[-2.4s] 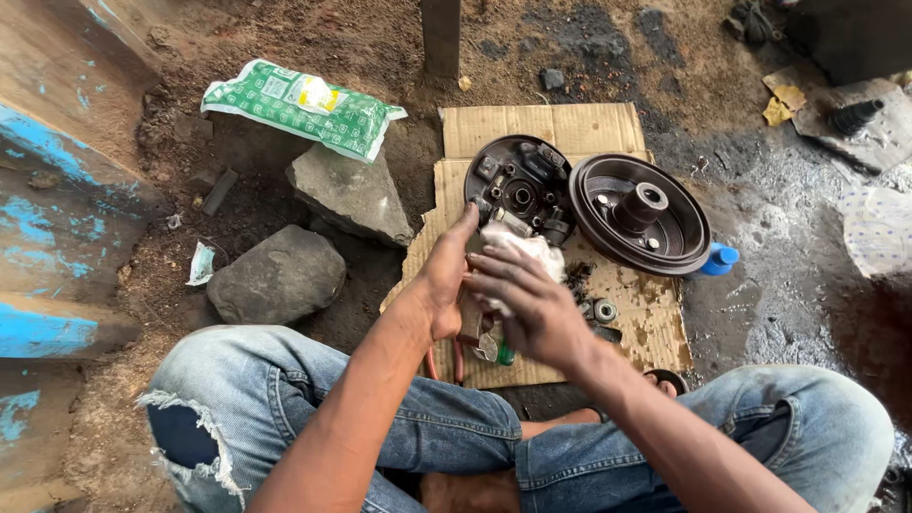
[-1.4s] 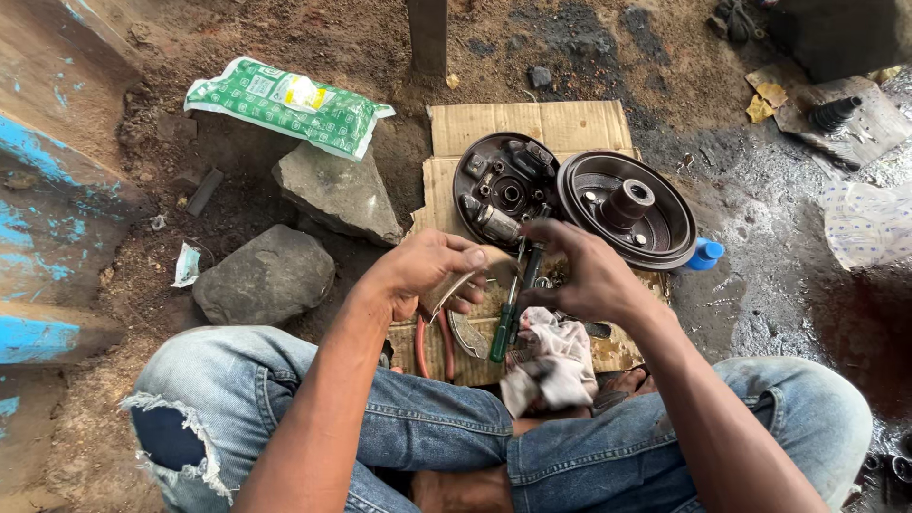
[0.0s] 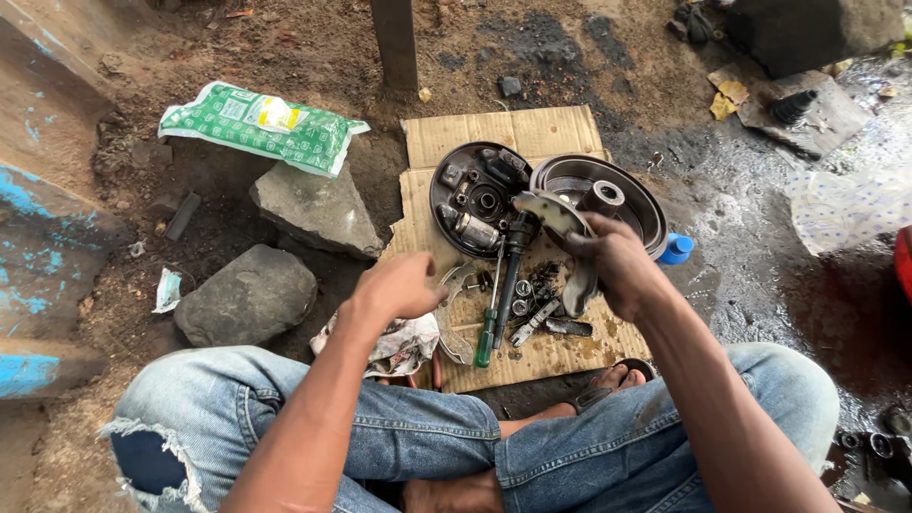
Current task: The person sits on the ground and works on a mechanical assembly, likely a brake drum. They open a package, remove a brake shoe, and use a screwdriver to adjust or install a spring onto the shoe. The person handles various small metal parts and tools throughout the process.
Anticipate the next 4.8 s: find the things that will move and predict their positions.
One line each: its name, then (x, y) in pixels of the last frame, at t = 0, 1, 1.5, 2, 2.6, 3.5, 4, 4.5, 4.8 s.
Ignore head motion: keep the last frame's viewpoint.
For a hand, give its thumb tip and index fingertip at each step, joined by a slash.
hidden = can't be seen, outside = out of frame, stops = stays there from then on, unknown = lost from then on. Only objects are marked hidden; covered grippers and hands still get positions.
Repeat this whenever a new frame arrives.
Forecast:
brake shoe with lever: (570, 234) (551, 280) (550, 271) (551, 246) (552, 270) (539, 268) (558, 237) stops
metal adjuster strut: (536, 322) (536, 322) (536, 322) (497, 290) (453, 254) (462, 263) (468, 284) (471, 293) (473, 295)
left hand: (444, 295)/(426, 272) (421, 284)/(413, 264) (435, 279)/(412, 260) (539, 324)/(532, 299) (468, 253)/(453, 250) (477, 263)/(463, 257) (477, 258)/(495, 267) (481, 256)/(494, 278) (483, 258)/(497, 281)
right hand: (571, 235)/(560, 221) (576, 295)/(576, 292) (564, 291)/(566, 291) (533, 278)/(540, 256) (561, 292)/(565, 276) (567, 294)/(565, 291) (519, 270)/(526, 255) (514, 272)/(517, 259) (512, 271)/(514, 262)

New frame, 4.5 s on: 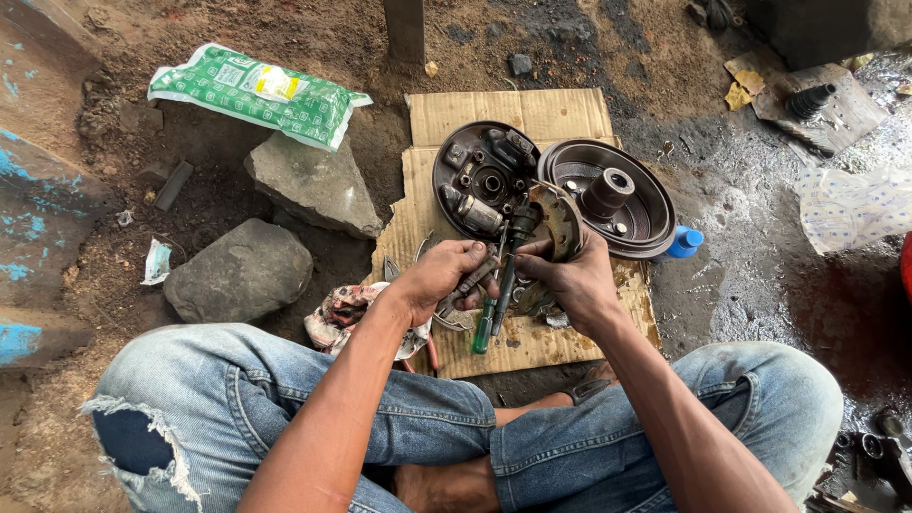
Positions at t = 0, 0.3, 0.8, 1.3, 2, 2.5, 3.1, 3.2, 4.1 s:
brake shoe with lever: (564, 224) (563, 224) (562, 223) (546, 225) (542, 227) (564, 226) stops
metal adjuster strut: (472, 281) (474, 283) (467, 280) (478, 290) (479, 252) (496, 233) (496, 234) (496, 232) (501, 239)
left hand: (484, 244)/(497, 266) (487, 246)/(500, 270) (474, 230)/(494, 257) (504, 255)/(507, 272) (431, 200)/(447, 194) (447, 214)/(447, 206) (464, 225)/(467, 220) (466, 229)/(470, 221) (471, 229)/(476, 217)
right hand: (519, 262)/(523, 249) (517, 261)/(520, 251) (516, 258)/(521, 248) (514, 253)/(519, 228) (510, 270)/(516, 235) (532, 253)/(539, 238) (535, 248)/(531, 239) (534, 249)/(531, 239) (535, 261)/(533, 244)

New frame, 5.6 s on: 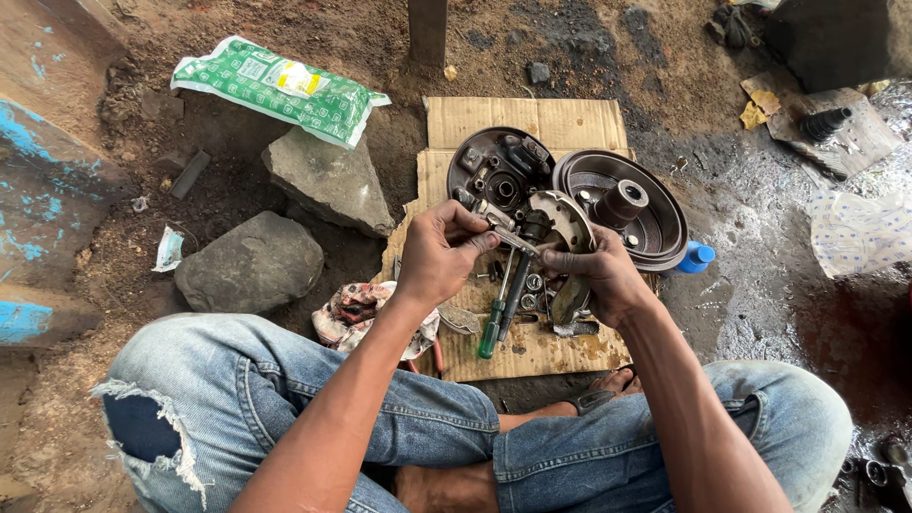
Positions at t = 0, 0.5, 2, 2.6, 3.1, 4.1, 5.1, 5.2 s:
brake shoe with lever: (574, 231) (565, 231) (565, 238) (559, 224) (572, 208) (608, 194) (605, 202) (603, 204)
metal adjuster strut: (513, 239) (515, 237) (518, 241) (510, 226) (522, 217) (564, 212) (557, 219) (556, 220)
left hand: (495, 237)/(484, 232) (504, 240)/(495, 231) (516, 246)/(495, 256) (497, 230)/(482, 238) (469, 204)/(465, 214) (557, 266)/(560, 272) (513, 282)/(521, 274) (510, 278)/(516, 267)
right hand: (545, 258)/(544, 235) (533, 258)/(536, 235) (538, 263)/(538, 233) (531, 250)/(533, 223) (549, 235)/(551, 218) (598, 227)/(592, 198) (589, 233)/(589, 208) (590, 236)/(589, 208)

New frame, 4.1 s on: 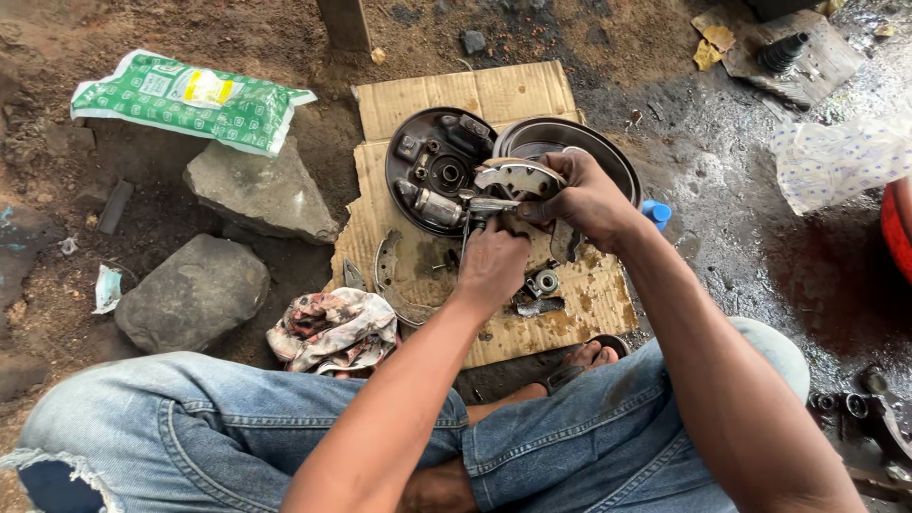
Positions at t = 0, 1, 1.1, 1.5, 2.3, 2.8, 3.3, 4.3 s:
brake shoe with lever: (533, 181) (534, 188) (532, 190) (535, 198) (527, 204) (524, 205) (514, 211) (518, 203)
metal adjuster strut: (493, 205) (490, 212) (489, 213) (489, 222) (480, 229) (478, 233) (465, 236) (467, 230)
small metal spring: hidden hidden hidden (442, 237) (416, 229) (417, 231) (425, 236) (430, 230)
left hand: (505, 257)/(509, 263) (460, 281)/(468, 271) (456, 277)/(461, 265) (434, 251)/(432, 239) (422, 238)/(416, 219) (424, 239)/(415, 216) (430, 243)/(426, 230) (427, 233)/(425, 223)
right hand: (528, 216)/(519, 187) (523, 222)/(520, 196) (524, 225)/(520, 196) (519, 227)/(509, 196) (513, 236)/(509, 209) (509, 238)/(507, 213) (495, 241)/(493, 218) (495, 232)/(500, 210)

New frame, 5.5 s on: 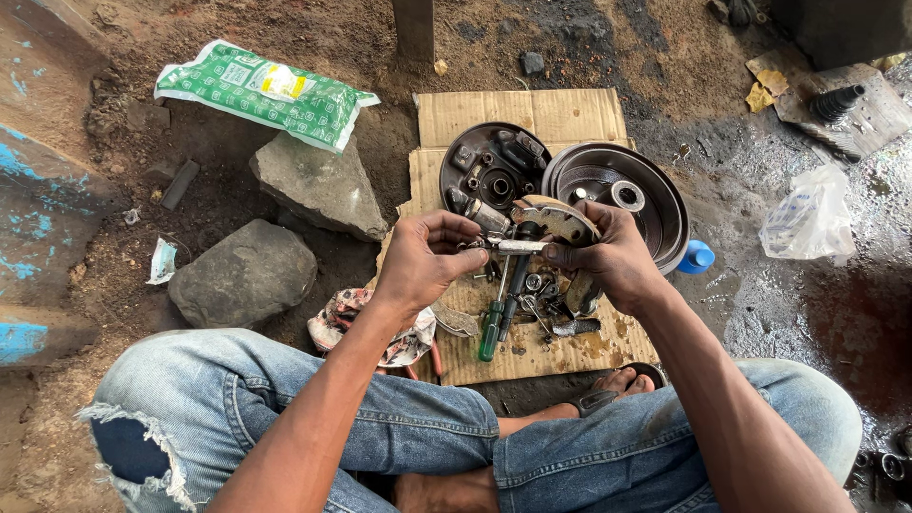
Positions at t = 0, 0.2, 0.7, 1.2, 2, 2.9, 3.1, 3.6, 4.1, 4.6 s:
left hand: (484, 256)/(479, 237) (482, 263)/(479, 242) (478, 263)/(477, 238) (485, 263)/(476, 244) (481, 258)/(475, 244) (481, 257)/(486, 256) (484, 260)/(482, 257) (483, 266)/(482, 254) (476, 257)/(475, 252) (479, 261)/(471, 252)
right hand: (548, 250)/(554, 233) (547, 251)/(553, 233) (547, 250)/(552, 233) (548, 249)/(555, 233) (547, 249)/(554, 234) (543, 258)/(543, 232) (542, 257)/(540, 233) (539, 257)/(536, 239) (541, 250)/(538, 240) (541, 251)/(542, 244)

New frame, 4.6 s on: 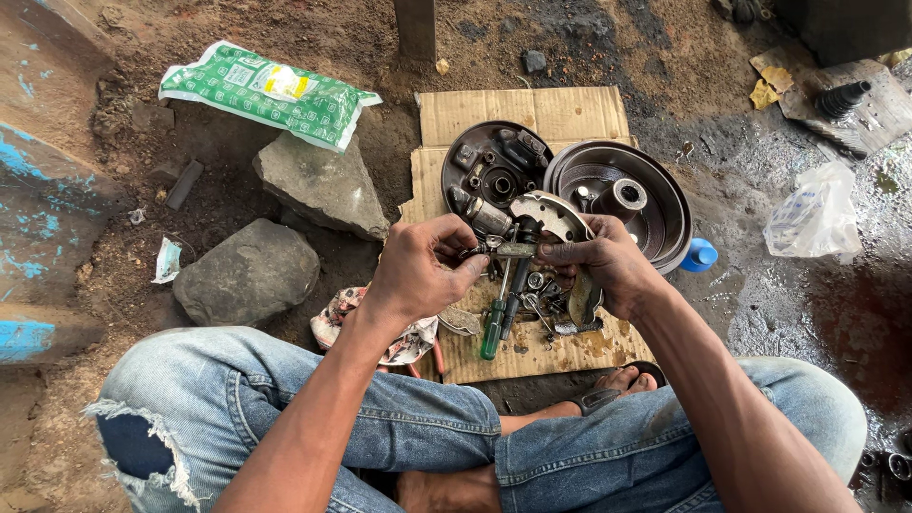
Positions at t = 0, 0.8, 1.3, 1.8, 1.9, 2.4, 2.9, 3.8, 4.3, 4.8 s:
plain curved brake shoe: (453, 321) (453, 321) (453, 321) (453, 321) (453, 321) (453, 321) (433, 290) (463, 289) (459, 286) (464, 280)
left hand: (481, 260)/(473, 251) (477, 260)/(477, 251) (482, 265)/(480, 265) (485, 265)/(486, 262) (486, 264)/(486, 264) (487, 262)/(479, 238) (435, 289)/(412, 297) (463, 248)/(475, 251) (459, 230)/(479, 231) (487, 258)/(470, 233)

